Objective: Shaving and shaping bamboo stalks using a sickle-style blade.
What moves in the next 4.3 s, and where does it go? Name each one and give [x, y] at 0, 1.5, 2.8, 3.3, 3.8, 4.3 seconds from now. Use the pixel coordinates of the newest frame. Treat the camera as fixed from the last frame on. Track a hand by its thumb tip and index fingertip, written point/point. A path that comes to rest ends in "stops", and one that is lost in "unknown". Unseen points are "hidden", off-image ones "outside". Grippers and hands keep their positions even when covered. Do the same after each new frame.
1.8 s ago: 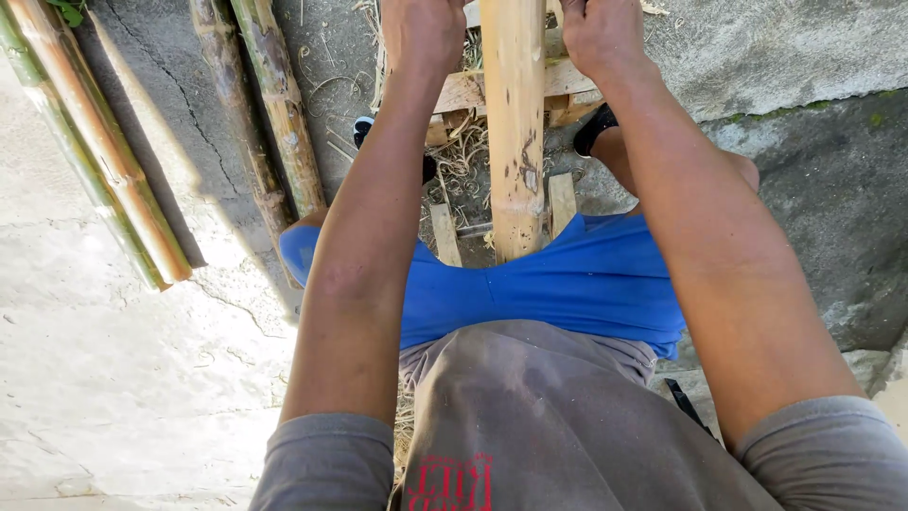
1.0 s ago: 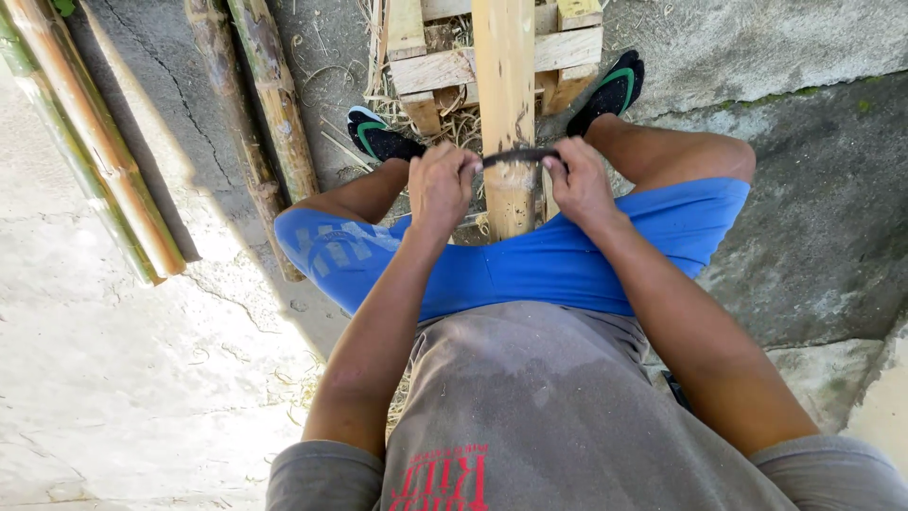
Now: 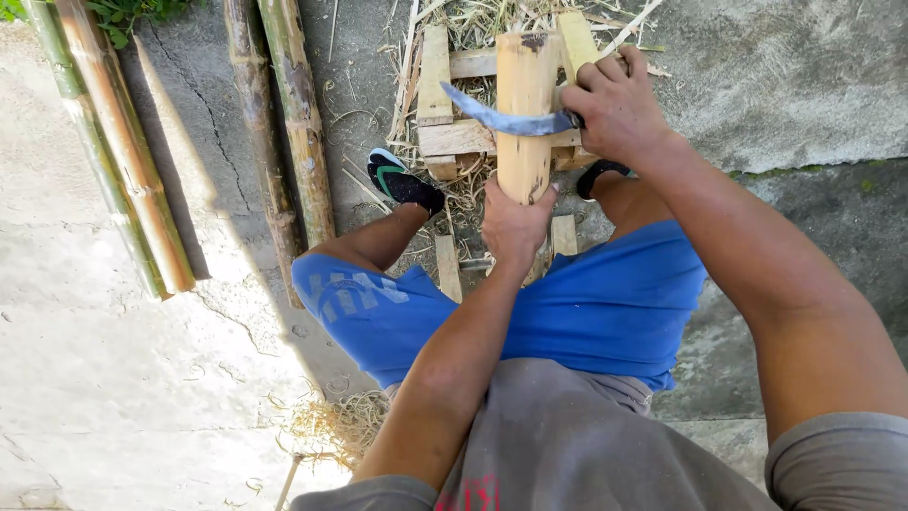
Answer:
curved sickle with black handle: [539, 126] [572, 23] [555, 49] [580, 31] [553, 54] [557, 50]
right hand: [587, 109]/[578, 99] [633, 21]/[623, 14] [595, 39]/[600, 44] [649, 14]/[643, 15] [601, 29]/[611, 38] [593, 35]/[603, 47]

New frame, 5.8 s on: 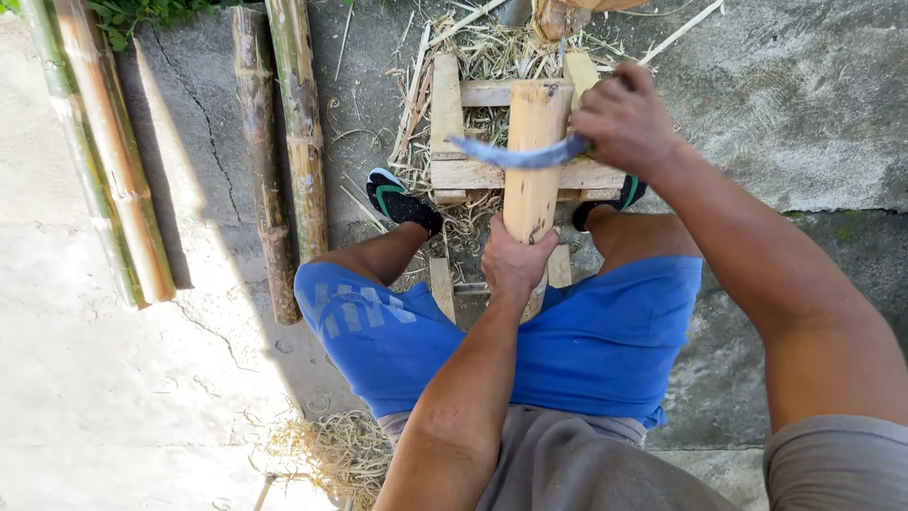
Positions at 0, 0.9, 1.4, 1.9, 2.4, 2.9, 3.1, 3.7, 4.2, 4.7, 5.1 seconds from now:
curved sickle with black handle: [545, 156] [584, 76] [546, 158] [566, 116] [574, 106] [580, 109] [556, 151] [562, 133] [575, 122] [552, 234] [581, 231]
pale peeled bamboo stalk: [531, 196] [528, 194] [529, 196] [529, 192] [530, 191] [530, 198] [532, 198] [529, 197] [535, 200] [537, 220] [540, 205]
left hand: [555, 234]/[504, 215] [553, 239]/[501, 219] [553, 237]/[501, 215] [555, 238]/[503, 220] [554, 239]/[507, 219] [554, 240]/[506, 221] [556, 241]/[506, 219] [554, 239]/[507, 218] [554, 246]/[506, 217] [507, 339]/[486, 331] [540, 314]/[523, 316]
right hand: [591, 115]/[599, 120] [617, 92]/[617, 95] [599, 111]/[603, 118] [616, 97]/[616, 100] [608, 107]/[607, 109] [606, 104]/[607, 112] [598, 115]/[601, 122] [614, 111]/[609, 110] [599, 165]/[603, 143] [562, 252]/[571, 254] [601, 265]/[599, 271]

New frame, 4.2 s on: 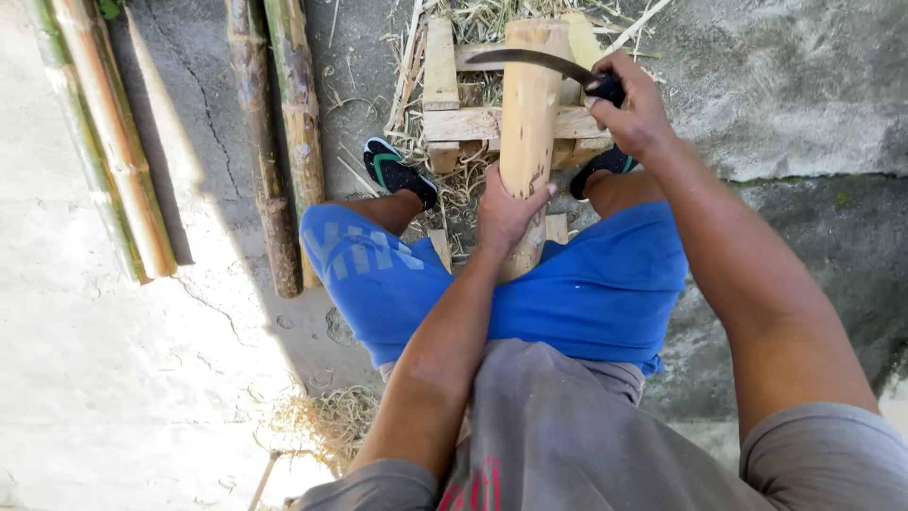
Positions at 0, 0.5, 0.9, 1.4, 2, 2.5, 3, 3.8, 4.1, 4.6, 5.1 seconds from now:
curved sickle with black handle: [562, 65] [543, 183] [572, 178] [566, 170] [561, 169] [555, 172] [578, 157] [572, 164] [541, 126] [474, 71] [449, 100]
pale peeled bamboo stalk: [525, 149] [528, 169] [530, 156] [529, 156] [527, 142] [529, 149] [528, 157] [532, 158] [501, 160] [336, 99] outside
left hand: [546, 195]/[498, 172] [502, 295]/[482, 290] [534, 268]/[518, 272] [535, 273]/[512, 259] [514, 240]/[490, 216] [502, 262]/[491, 270] [500, 232]/[480, 200] [541, 266]/[529, 233] [521, 265]/[513, 236] [405, 173]/[385, 159] outside
right hand: [587, 108]/[590, 86] [554, 200]/[563, 203] [592, 211]/[591, 220] [586, 202]/[585, 208] [579, 200]/[578, 207] [573, 198]/[573, 204] [598, 189]/[594, 196] [596, 203]/[590, 208] [566, 161]/[565, 165] [497, 106]/[501, 112] [464, 121]/[469, 124]

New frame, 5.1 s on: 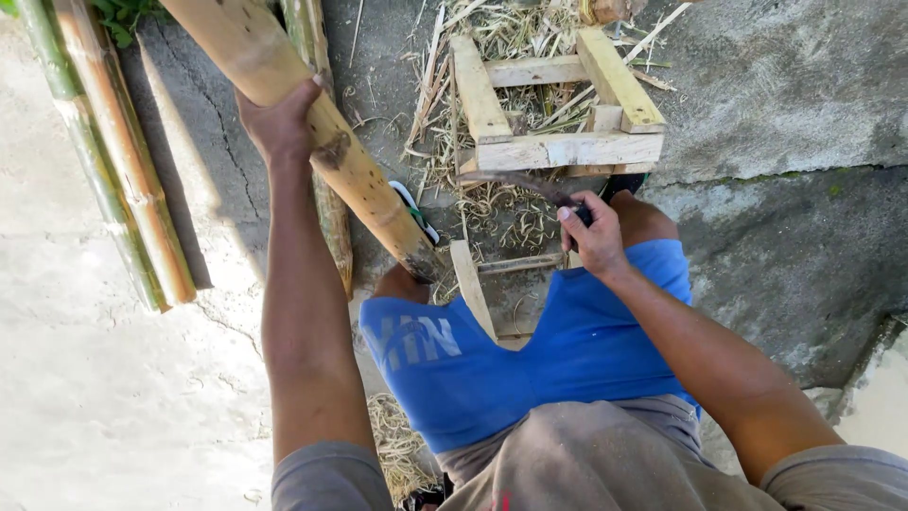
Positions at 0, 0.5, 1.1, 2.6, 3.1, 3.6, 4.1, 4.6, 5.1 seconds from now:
curved sickle with black handle: [542, 187] [513, 193] [462, 190] [470, 163] [465, 154] [456, 181] [506, 173] [597, 142] [611, 136]
pale peeled bamboo stalk: [301, 114] [201, 68] [248, 88] [309, 112] stops
green bamboo stalk with shaved stripes: [125, 156] [125, 156] [125, 156] [130, 128] [199, 98] [215, 130] [348, 95] [388, 43] [454, 110]
left hand: [317, 82]/[268, 71] [236, 75]/[173, 69] [288, 149]/[252, 136] [136, 133]/[87, 149] [216, 140]/[168, 140] [252, 165]/[209, 155] [366, 144]/[347, 119] [431, 65]/[398, 36] [500, 179]/[480, 158]
right hand: [562, 211]/[563, 211] [531, 210]/[533, 210] [476, 202]/[481, 202] [478, 175]/[488, 180] [473, 166]/[482, 166] [475, 186]/[481, 181] [528, 190]/[531, 181] [622, 169]/[626, 162] [630, 161]/[633, 160]

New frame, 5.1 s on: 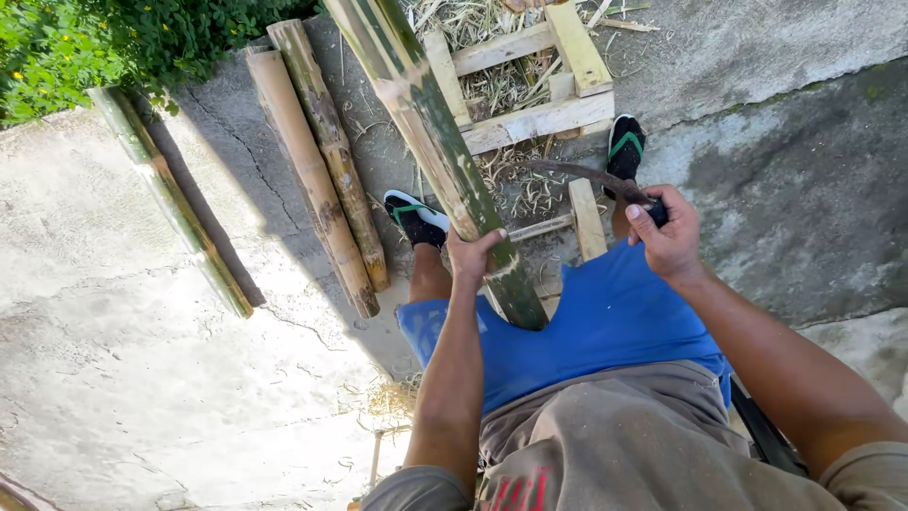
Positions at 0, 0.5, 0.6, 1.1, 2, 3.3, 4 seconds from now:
curved sickle with black handle: [607, 180] [620, 157] [622, 167] [628, 119] [614, 123] [538, 9] [536, 3]
green bamboo stalk with shaved stripes: [447, 163] [525, 189] [529, 196] [543, 181] [546, 153] [534, 146] [534, 146]
left hand: [502, 232]/[479, 212] [563, 298]/[542, 271] [561, 300]/[538, 274] [580, 304]/[554, 271] [580, 266]/[547, 235] [472, 23]/[463, 28] [473, 22]/[465, 28]
right hand: [632, 207]/[637, 201] [647, 197]/[648, 196] [650, 200]/[651, 198] [660, 149]/[656, 150] [645, 150]/[635, 160] [559, 14]/[576, 5] [556, 7]/outside

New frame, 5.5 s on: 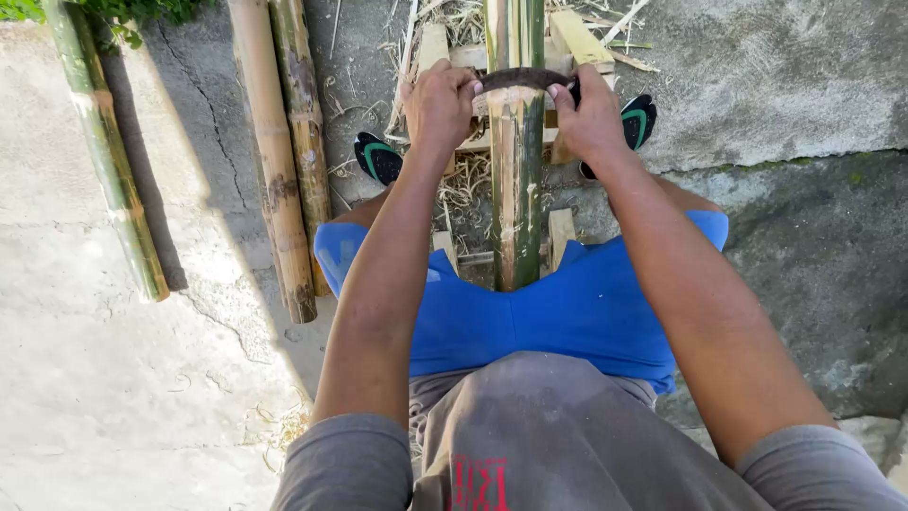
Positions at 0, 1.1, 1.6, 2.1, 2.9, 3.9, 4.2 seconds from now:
curved sickle with black handle: [543, 78] [542, 128] outside outside [544, 101] [547, 109] outside
left hand: [476, 84]/[474, 92] [485, 132]/[482, 135] outside outside [487, 106]/[481, 110] [486, 115]/[483, 122] outside/[472, 5]
right hand: [555, 86]/[572, 84] [558, 134]/[575, 134] outside outside [558, 114]/[567, 122] [565, 119]/[583, 122] [560, 7]/[581, 10]

